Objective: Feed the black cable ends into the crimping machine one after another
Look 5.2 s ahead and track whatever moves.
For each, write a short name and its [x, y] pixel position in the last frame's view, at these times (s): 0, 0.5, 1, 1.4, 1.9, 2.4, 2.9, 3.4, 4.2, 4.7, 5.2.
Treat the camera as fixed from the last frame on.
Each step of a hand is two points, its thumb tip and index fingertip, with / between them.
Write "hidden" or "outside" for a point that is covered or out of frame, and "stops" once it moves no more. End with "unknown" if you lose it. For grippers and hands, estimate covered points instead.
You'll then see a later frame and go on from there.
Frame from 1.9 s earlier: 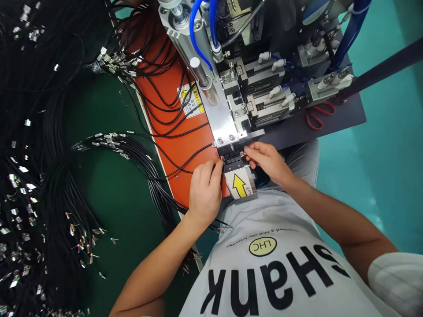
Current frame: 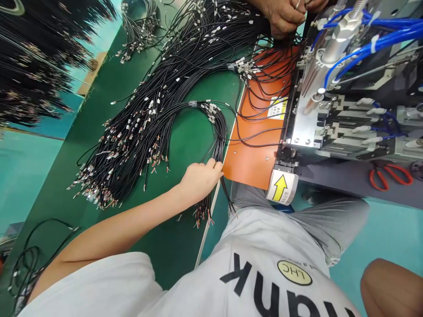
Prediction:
black cable: [224, 187] [216, 159] [225, 150] [226, 143] [255, 135] [262, 133] [259, 136] stops
left hand: [225, 175]/[216, 173] [213, 166]/[211, 154] [227, 172]/[233, 174] [229, 171]/[231, 175] [295, 171]/[299, 171] [302, 168]/[303, 171] [300, 169]/[296, 171] [299, 171]/[294, 172] [299, 167]/[295, 167] [309, 163]/[305, 162] [306, 161]/[302, 162]

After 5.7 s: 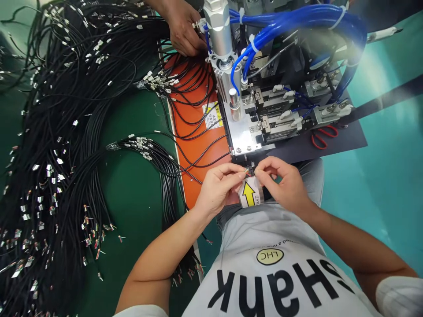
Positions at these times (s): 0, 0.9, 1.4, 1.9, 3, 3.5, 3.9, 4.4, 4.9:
black cable: [188, 173] [193, 179] [193, 179] [194, 179] [193, 180] [197, 173] [200, 166] stops
left hand: [247, 175]/[245, 174] [248, 176]/[246, 174] [249, 175]/[246, 177] [250, 176]/[246, 179] [252, 176]/[246, 180] [245, 177]/[250, 173] [239, 173]/[247, 166] stops
right hand: [255, 175]/[256, 177] [250, 178]/[250, 181] [254, 177]/[252, 176] [251, 178]/[251, 179] [250, 176]/[249, 178] [259, 166]/[259, 169] [255, 161]/[258, 165] stops

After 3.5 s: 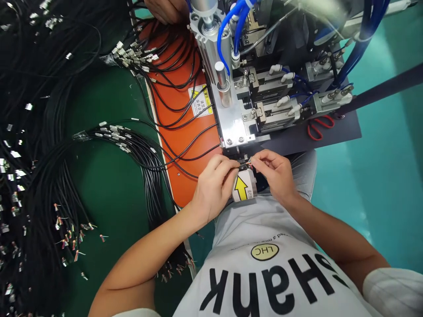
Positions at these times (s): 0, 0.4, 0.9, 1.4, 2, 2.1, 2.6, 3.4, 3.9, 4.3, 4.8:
black cable: [181, 168] [184, 162] stops
left hand: [237, 172]/[242, 167] [231, 167]/[240, 160] stops

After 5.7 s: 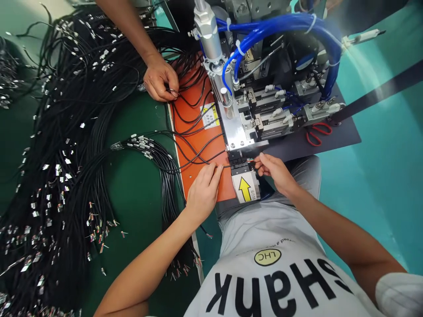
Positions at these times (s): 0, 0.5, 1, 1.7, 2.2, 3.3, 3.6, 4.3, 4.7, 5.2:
black cable: [192, 161] [200, 155] stops
black cable: hidden [179, 201] [178, 180] [190, 173] [189, 172] [187, 172] [188, 173] [189, 173] [191, 173] [194, 168]
left hand: [215, 183]/[222, 166] [206, 234]/[205, 232] [223, 194]/[229, 189] [243, 175]/[246, 177] [243, 177]/[240, 178] [237, 170]/[237, 169] [237, 172]/[235, 170] [236, 168]/[235, 170] [240, 168]/[237, 171] [237, 165]/[241, 162]
right hand: [259, 154]/[255, 162] [272, 162]/[269, 164] [250, 182]/[247, 178] [256, 174]/[255, 171] [245, 175]/[248, 175] [241, 172]/[242, 175] [242, 173]/[243, 176] [241, 172]/[240, 172] [242, 170]/[240, 170] [250, 157]/[252, 161]

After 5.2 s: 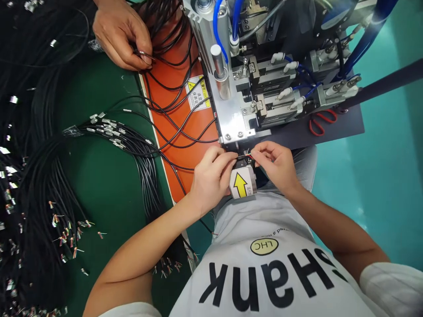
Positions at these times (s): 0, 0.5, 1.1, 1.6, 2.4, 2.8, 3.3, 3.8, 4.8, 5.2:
black cable: [178, 167] [184, 161] [185, 158] [187, 159] [186, 159] [188, 159] [189, 157] [190, 159] [185, 161] [185, 161]

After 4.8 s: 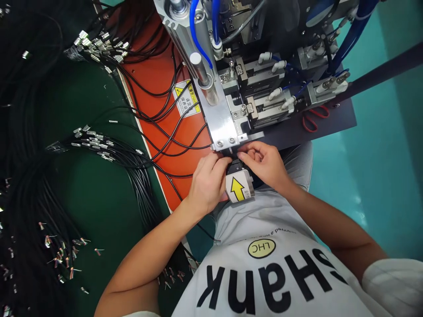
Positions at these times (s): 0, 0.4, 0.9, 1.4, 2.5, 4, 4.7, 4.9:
black cable: hidden hidden hidden hidden hidden [172, 218] [162, 202] [177, 197]
left hand: [226, 168]/[233, 161] [225, 168]/[234, 161] [225, 168]/[234, 160] [225, 171]/[235, 161] [206, 191]/[215, 172] [208, 256]/[223, 248] [234, 221]/[236, 207] [245, 217]/[248, 206]
right hand: [241, 153]/[242, 155] [244, 152]/[245, 156] [241, 153]/[244, 156] [243, 155]/[247, 160] [260, 157]/[255, 162] [297, 205]/[288, 207] [249, 230]/[249, 212] [253, 216]/[253, 206]

